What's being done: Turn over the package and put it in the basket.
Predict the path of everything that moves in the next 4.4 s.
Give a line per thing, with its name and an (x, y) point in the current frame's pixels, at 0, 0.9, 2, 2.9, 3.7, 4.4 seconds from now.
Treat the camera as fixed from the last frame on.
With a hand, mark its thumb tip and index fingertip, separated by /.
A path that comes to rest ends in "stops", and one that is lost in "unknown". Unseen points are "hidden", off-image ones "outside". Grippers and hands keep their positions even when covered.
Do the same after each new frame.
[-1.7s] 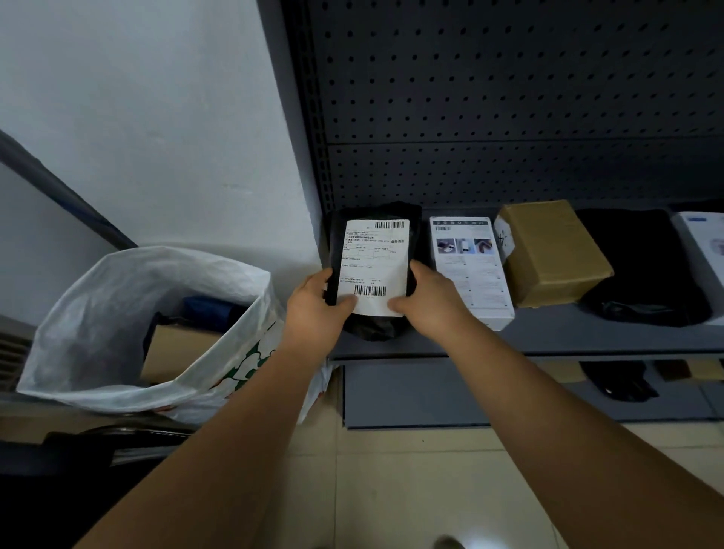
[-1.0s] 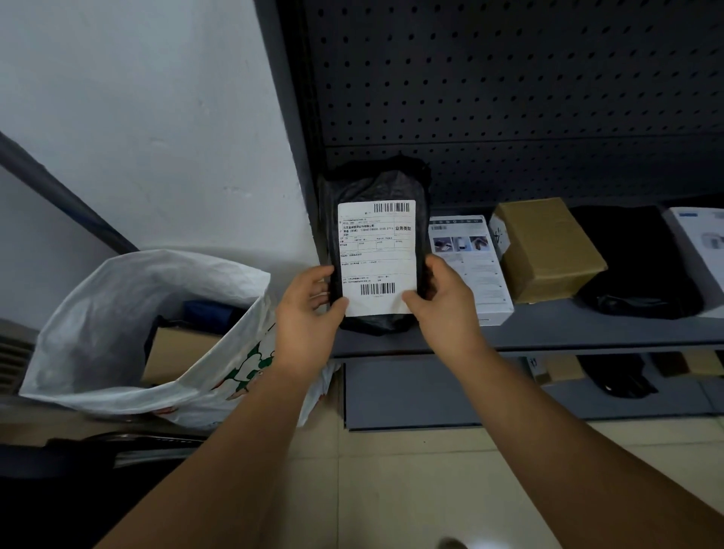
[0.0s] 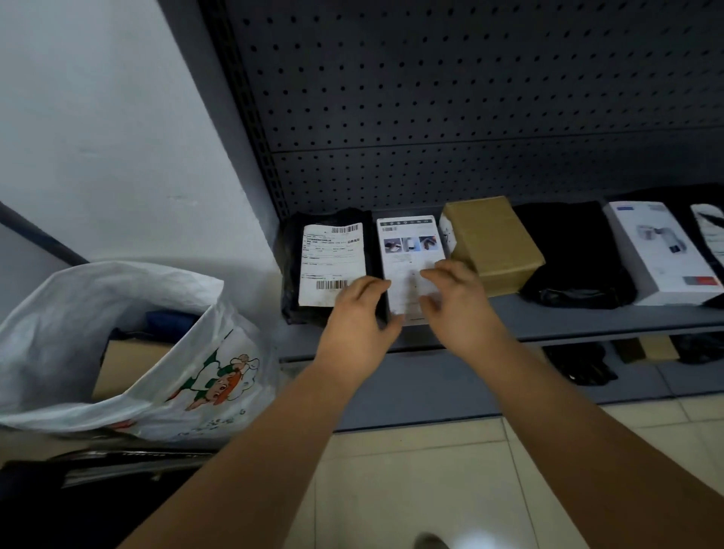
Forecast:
white product box with shipping label: (413, 265) (429, 262) (431, 261) (437, 240) (419, 226) (691, 249)
left hand: (400, 313)/(387, 279) (429, 310)/(421, 269) (413, 312)/(411, 279) (388, 246)/(370, 199) (383, 263)/(388, 253) (588, 302)/(589, 264)
right hand: (426, 307)/(426, 284) (452, 277)/(438, 286) (450, 308)/(450, 277) (534, 241)/(546, 217) (458, 276)/(456, 241) (706, 342)/(665, 320)

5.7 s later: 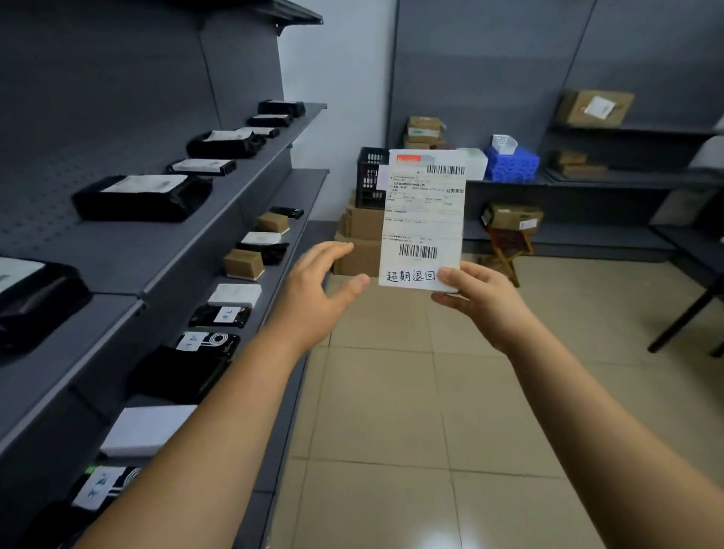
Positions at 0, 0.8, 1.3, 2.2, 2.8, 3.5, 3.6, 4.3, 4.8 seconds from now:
white product box with shipping label: (422, 220) (438, 133) (404, 123) (406, 122) (399, 145) (396, 178) (396, 180) (396, 176) (394, 152)
left hand: (362, 275)/(354, 244) (403, 152)/(399, 143) (382, 135)/(379, 128) (388, 129)/(387, 125) (384, 144)/(383, 144) (385, 170)/(382, 170) (385, 172)/(381, 173) (385, 169)/(382, 169) (375, 130)/(373, 128)
right hand: (438, 272)/(427, 267) (443, 164)/(438, 163) (410, 143)/(407, 144) (410, 133)/(408, 135) (402, 150)/(401, 152) (400, 178)/(399, 182) (400, 180)/(400, 184) (400, 175)/(404, 179) (387, 129)/(387, 127)

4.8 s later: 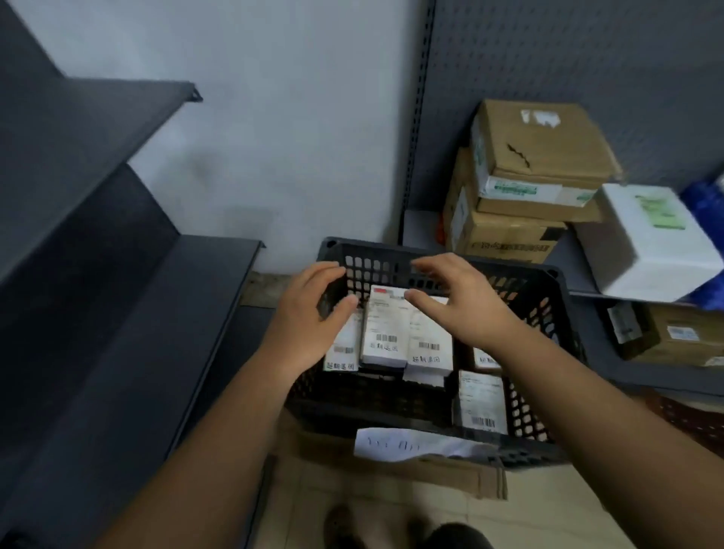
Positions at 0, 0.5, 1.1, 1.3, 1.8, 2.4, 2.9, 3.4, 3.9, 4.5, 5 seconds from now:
left hand: (351, 296)/(345, 268) outside unknown
right hand: (407, 292)/(410, 261) outside unknown

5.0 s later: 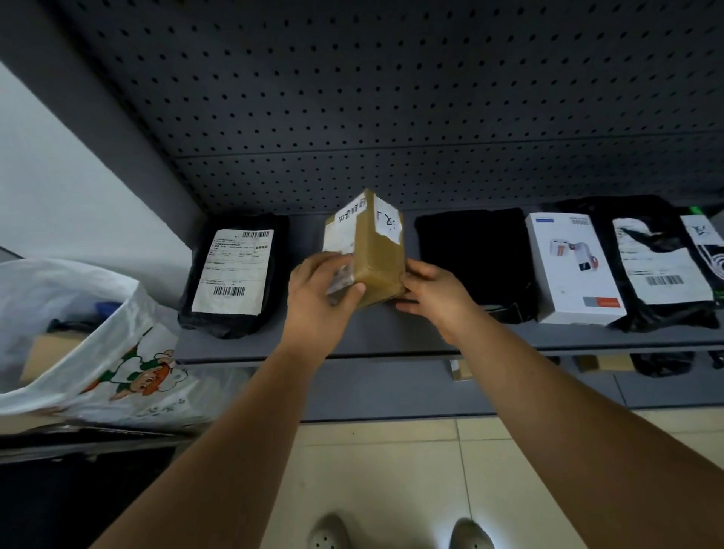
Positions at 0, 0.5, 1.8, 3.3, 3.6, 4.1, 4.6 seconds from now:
brown cardboard box: (364, 249) (372, 266) (373, 264) hidden hidden hidden hidden
left hand: (361, 284)/(353, 258) (352, 279)/(337, 247) (327, 273)/(343, 287) unknown
right hand: (402, 278)/(394, 261) (401, 282)/(396, 268) (406, 281)/(400, 283) unknown

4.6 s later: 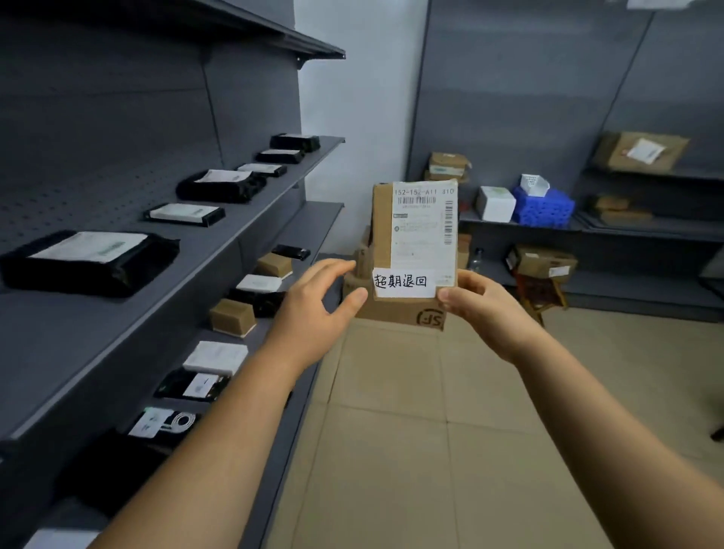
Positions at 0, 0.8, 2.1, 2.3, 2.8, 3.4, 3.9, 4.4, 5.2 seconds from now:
brown cardboard box: (415, 240) (431, 186) (428, 191) (431, 205) (433, 232) (432, 240) (431, 238) (431, 238) hidden
left hand: (359, 290)/(353, 264) (404, 177)/(403, 168) (416, 171)/(415, 170) (415, 181)/(413, 180) (418, 196)/(417, 197) (419, 203)/(417, 204) (417, 184)/(417, 183) (393, 157)/(386, 156) (340, 189)/(324, 184)
right hand: (433, 293)/(427, 275) (443, 185)/(441, 183) (434, 174)/(432, 181) (433, 188)/(433, 191) (435, 211)/(435, 217) (438, 218)/(439, 222) (429, 189)/(431, 188) (403, 159)/(400, 156) (338, 174)/(322, 169)

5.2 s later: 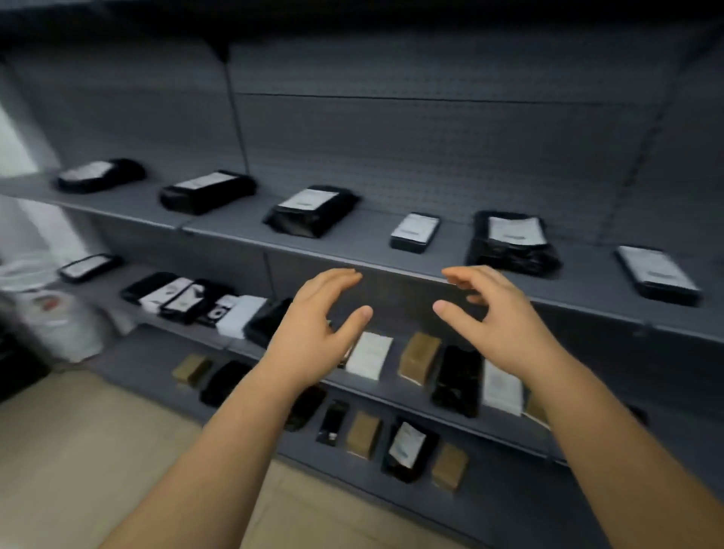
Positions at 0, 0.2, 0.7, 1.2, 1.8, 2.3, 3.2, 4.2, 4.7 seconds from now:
black mailer bag with white label: (147, 288) (147, 288) (147, 288) (147, 288) (147, 288) (147, 288) (132, 271) (144, 280) (137, 269)
left hand: (370, 308)/(366, 276) (220, 290)/(215, 266) outside outside (56, 267)/(61, 262) (110, 285)/(118, 276) (118, 278)/(126, 266) (129, 286)/(137, 283) (119, 283)/(123, 275)
right hand: (437, 302)/(437, 272) (281, 282)/(283, 258) (26, 276)/(20, 261) outside (91, 269)/(103, 264) (119, 286)/(132, 281) (129, 277)/(137, 283) (141, 291)/(148, 291) (133, 288)/(146, 280)

